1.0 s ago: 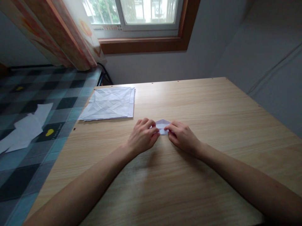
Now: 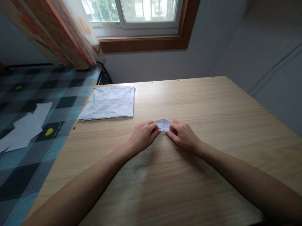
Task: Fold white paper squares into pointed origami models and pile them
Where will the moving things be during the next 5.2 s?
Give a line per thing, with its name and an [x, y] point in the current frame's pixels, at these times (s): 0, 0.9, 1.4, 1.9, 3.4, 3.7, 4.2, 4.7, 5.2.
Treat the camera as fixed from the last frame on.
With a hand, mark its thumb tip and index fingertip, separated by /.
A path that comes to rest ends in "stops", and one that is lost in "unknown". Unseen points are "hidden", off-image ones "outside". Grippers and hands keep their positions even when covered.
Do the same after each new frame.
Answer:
left hand: [160, 131]/[156, 135] [159, 136]/[164, 134] [161, 140]/[162, 135] [163, 140]/[164, 134] [162, 139]/[164, 132] [162, 138]/[164, 131] [161, 140]/[163, 129] [161, 140]/[163, 128] [164, 144]/[166, 128]
right hand: [166, 131]/[173, 136] [169, 130]/[169, 132] [174, 131]/[173, 131] [168, 125]/[164, 126] [167, 127]/[162, 125] [168, 128]/[163, 126] [168, 128]/[164, 125] [168, 127]/[164, 125] [172, 126]/[171, 128]

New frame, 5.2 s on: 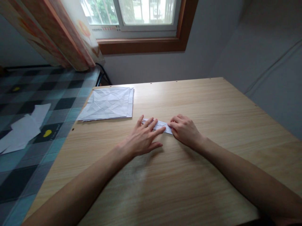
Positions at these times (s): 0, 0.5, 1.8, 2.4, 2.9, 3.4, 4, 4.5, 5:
white folded origami paper: [162, 126] [161, 125] [156, 116] [162, 132] [160, 129] [162, 123] stops
left hand: [162, 144]/[164, 128] [161, 146]/[166, 129] [153, 119]/[150, 122] [159, 122]/[159, 122] [160, 124]/[154, 125] [160, 125]/[154, 122] [162, 127]/[153, 122] [160, 125]/[152, 120] [161, 125]/[156, 126]
right hand: [170, 126]/[169, 128] [166, 126]/[164, 127] [162, 121]/[167, 117] [162, 123]/[163, 130] [161, 125]/[163, 126] [166, 123]/[164, 122] [164, 125]/[167, 117] [162, 123]/[167, 118] [161, 125]/[164, 124]

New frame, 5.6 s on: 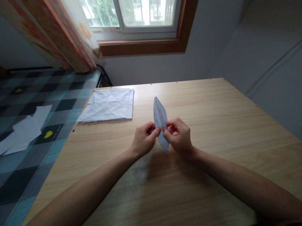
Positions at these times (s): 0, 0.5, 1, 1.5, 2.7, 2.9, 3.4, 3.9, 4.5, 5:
white folded origami paper: [161, 124] [157, 122] [160, 121] [158, 121] [156, 128] [158, 128] [161, 136] [157, 133] [156, 122] [161, 116]
left hand: [162, 129]/[158, 134] [158, 129]/[158, 130] [160, 128]/[157, 127] [160, 128]/[154, 122] [160, 128]/[159, 127] [159, 126]/[155, 126] [159, 126]/[154, 129] [156, 123]/[153, 123] [147, 117]/[144, 119] [151, 120]/[146, 121]
right hand: [164, 128]/[166, 130] [163, 133]/[156, 129] [161, 133]/[159, 130] [166, 131]/[164, 124] [161, 128]/[162, 127] [160, 127]/[163, 129] [160, 128]/[163, 132] [157, 136]/[158, 138] [166, 129]/[167, 129] [175, 112]/[179, 109]

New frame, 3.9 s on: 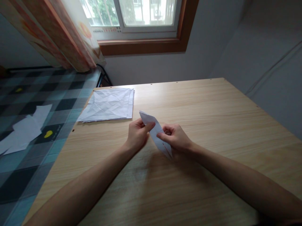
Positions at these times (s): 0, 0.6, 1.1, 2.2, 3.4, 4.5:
white folded origami paper: [157, 132] [156, 122] [161, 116] [162, 131] [161, 134] [163, 137]
left hand: [155, 123]/[153, 122] [147, 116]/[144, 118] [151, 120]/[146, 121] [157, 129]/[158, 129] [156, 133]/[160, 133] [159, 132]/[160, 133]
right hand: [157, 136]/[158, 137] [166, 129]/[167, 129] [175, 112]/[179, 109] [163, 126]/[166, 114] [167, 132]/[162, 131] [164, 131]/[167, 132]

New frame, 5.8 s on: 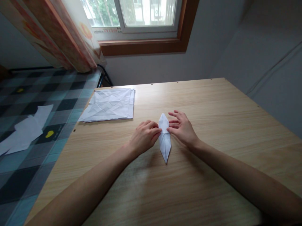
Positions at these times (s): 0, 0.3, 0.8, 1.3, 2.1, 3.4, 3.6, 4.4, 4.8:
white folded origami paper: [164, 136] [164, 136] [164, 136] [162, 135] [159, 129] [161, 128] [162, 126] [160, 120] [160, 120]
left hand: [161, 133]/[162, 132] [160, 132]/[162, 131] [160, 133]/[163, 132] [160, 131]/[162, 131] [157, 126]/[152, 126] [158, 130]/[158, 122] [159, 130]/[157, 124] [159, 130]/[153, 128] [160, 130]/[159, 122]
right hand: [167, 128]/[167, 115] [166, 127]/[168, 114] [168, 127]/[169, 113] [162, 128]/[165, 121] [163, 126]/[168, 119] [165, 129]/[162, 122] [162, 130]/[163, 124] [161, 128]/[166, 120] [161, 128]/[164, 115]

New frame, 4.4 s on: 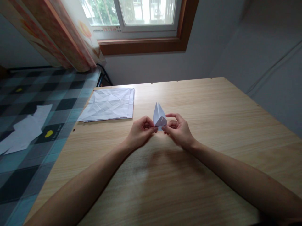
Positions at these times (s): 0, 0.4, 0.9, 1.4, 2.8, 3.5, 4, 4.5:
white folded origami paper: [160, 119] [160, 119] [160, 122] [158, 124] [156, 128] [162, 117] [161, 120] [161, 117]
left hand: [159, 129]/[153, 127] [160, 130]/[159, 122] [160, 130]/[160, 128] [158, 125]/[158, 127] [151, 118]/[150, 120] [155, 120]/[148, 121] [164, 134]/[161, 132] [162, 131]/[160, 129]
right hand: [161, 127]/[165, 119] [160, 127]/[164, 114] [161, 128]/[166, 131] [158, 132]/[160, 132] [160, 133]/[161, 136] [167, 125]/[170, 130] [161, 134]/[161, 132] [157, 136]/[160, 130]

